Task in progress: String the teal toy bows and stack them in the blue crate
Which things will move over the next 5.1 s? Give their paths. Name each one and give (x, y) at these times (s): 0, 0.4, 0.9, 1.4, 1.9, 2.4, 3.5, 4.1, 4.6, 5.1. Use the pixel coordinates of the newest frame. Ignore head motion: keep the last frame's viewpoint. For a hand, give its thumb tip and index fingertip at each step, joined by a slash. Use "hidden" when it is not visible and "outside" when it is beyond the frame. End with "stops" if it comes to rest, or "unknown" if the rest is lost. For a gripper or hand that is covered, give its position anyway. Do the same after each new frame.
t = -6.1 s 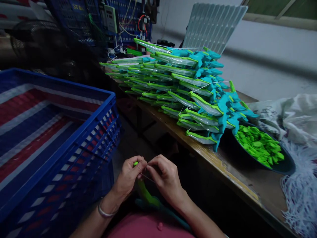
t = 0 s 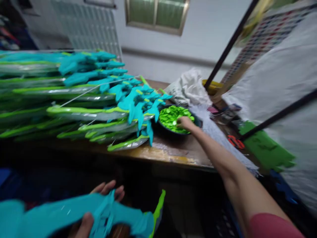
teal and green toy bow: hidden (105, 230) outside outside outside outside (132, 220) (130, 233) outside outside
small green plastic cap: hidden (167, 137) outside outside outside outside hidden hidden hidden hidden
right hand: (178, 126)/(178, 123) (167, 139)/(168, 133) outside outside outside outside (182, 126)/(181, 126) (182, 125)/(182, 123) outside outside

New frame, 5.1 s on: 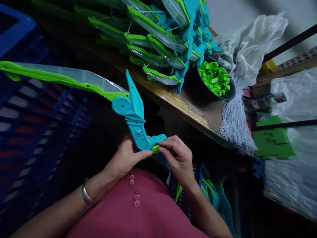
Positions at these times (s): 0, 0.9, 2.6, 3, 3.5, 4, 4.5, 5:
teal and green toy bow: (153, 144) (153, 149) hidden (164, 148) (156, 161) (144, 148) stops
white bowstring: hidden hidden (223, 123) (181, 128) (194, 149) (258, 163) (208, 149) (185, 153)
left hand: (153, 151)/(151, 139) (156, 154)/(153, 147) unknown
right hand: (160, 147)/(157, 146) (157, 152)/(160, 148) (207, 139)/(197, 137) (172, 154)/(165, 154) (236, 130)/(232, 130) (259, 166)/(253, 165) (213, 158)/(208, 159) (187, 153)/(182, 152)

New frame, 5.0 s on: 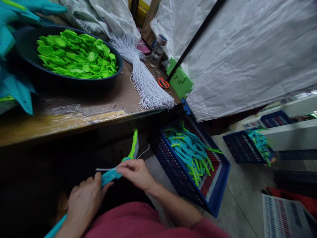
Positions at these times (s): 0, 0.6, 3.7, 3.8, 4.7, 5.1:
white bowstring: (119, 169) (139, 132) hidden hidden hidden hidden
right hand: (118, 169)/(116, 170) (142, 132)/(140, 132) unknown

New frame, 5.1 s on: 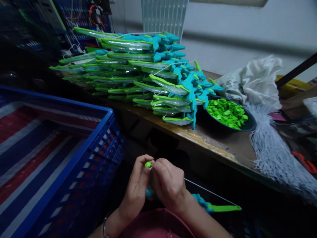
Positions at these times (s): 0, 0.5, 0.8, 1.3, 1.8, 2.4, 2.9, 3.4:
teal and green toy bow: (161, 196) (166, 205) (167, 207) (170, 206) (167, 203) (165, 202) (165, 200) (168, 205)
white bowstring: (206, 190) (200, 185) (201, 185) (201, 184) (199, 182) (197, 183) (195, 181) (206, 187)
left hand: (146, 166)/(151, 159) (152, 165)/(153, 171) (153, 169)/(155, 173) (152, 165)/(152, 174) (157, 166)/(154, 171) (155, 169)/(155, 176) stops
right hand: (154, 170)/(149, 168) (165, 163)/(161, 166) (160, 167)/(159, 172) (158, 169)/(158, 174) (161, 166)/(160, 171) (161, 171)/(157, 174) (162, 170)/(160, 170) (171, 178)/(169, 183)

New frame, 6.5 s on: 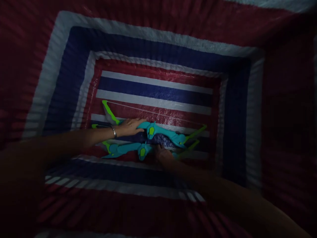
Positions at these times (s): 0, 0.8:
white bowstring: (155, 114) (146, 117)
left hand: (143, 129)/(146, 121) (138, 134)/(140, 127)

